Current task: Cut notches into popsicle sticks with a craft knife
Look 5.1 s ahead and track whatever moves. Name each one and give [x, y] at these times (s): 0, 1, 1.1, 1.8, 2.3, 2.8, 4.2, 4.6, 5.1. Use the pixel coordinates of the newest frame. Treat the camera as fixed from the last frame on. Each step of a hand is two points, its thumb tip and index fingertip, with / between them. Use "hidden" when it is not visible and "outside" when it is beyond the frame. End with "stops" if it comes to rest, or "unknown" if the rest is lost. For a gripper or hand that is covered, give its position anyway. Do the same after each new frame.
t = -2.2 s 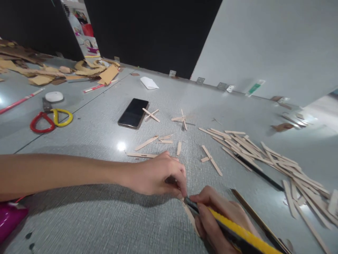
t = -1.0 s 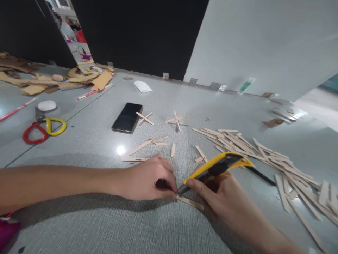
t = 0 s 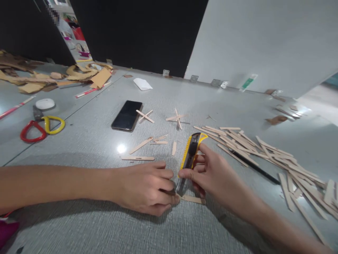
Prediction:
yellow and black craft knife: [190, 159] [191, 158] [203, 162] [200, 161] [186, 159] [176, 159] [215, 200] [214, 193] [206, 196]
notched wooden popsicle stick: [184, 198] [184, 197] [184, 197] [185, 197] [185, 197] [185, 197] [178, 191] [179, 187] [179, 187]
left hand: [172, 206]/[174, 202] [170, 204]/[175, 200] [170, 203]/[176, 199] [167, 205]/[176, 198] [167, 204]/[174, 198] [168, 204]/[172, 199] [181, 215]/[175, 189] [186, 217]/[187, 177] [185, 220]/[186, 175]
right hand: [179, 169]/[188, 159] [176, 173]/[186, 159] [184, 175]/[197, 165] [184, 171]/[192, 166] [179, 172]/[187, 164] [172, 171]/[177, 161] [211, 203]/[198, 196] [208, 195]/[192, 176] [202, 200]/[183, 183]

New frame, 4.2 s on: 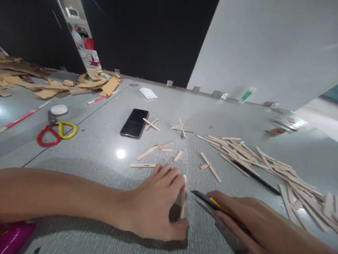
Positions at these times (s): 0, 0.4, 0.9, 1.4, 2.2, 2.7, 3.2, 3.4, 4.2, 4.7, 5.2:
yellow and black craft knife: [219, 209] [217, 202] [210, 205] [210, 201] [210, 194] [221, 173] [229, 184] [237, 179] [231, 171] [230, 171] [247, 220]
left hand: [186, 222]/[181, 196] [191, 225]/[191, 185] [190, 229]/[190, 183] [195, 235]/[192, 189] [193, 233]/[191, 183] [192, 232]/[188, 187] [192, 231]/[191, 188] [192, 232]/[190, 186] [192, 225]/[189, 186] [192, 227]/[189, 186] [183, 217]/[183, 200]
right hand: [215, 212]/[202, 204] [212, 204]/[196, 185] [207, 209]/[187, 192] unknown

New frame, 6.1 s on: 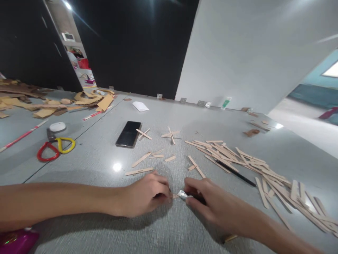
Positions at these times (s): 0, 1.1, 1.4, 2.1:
yellow and black craft knife: [198, 203] [215, 211] [198, 202] [225, 210]
right hand: [189, 197]/[194, 203] [197, 206]/[183, 207] [188, 197]/[187, 201] [190, 205]/[181, 207]

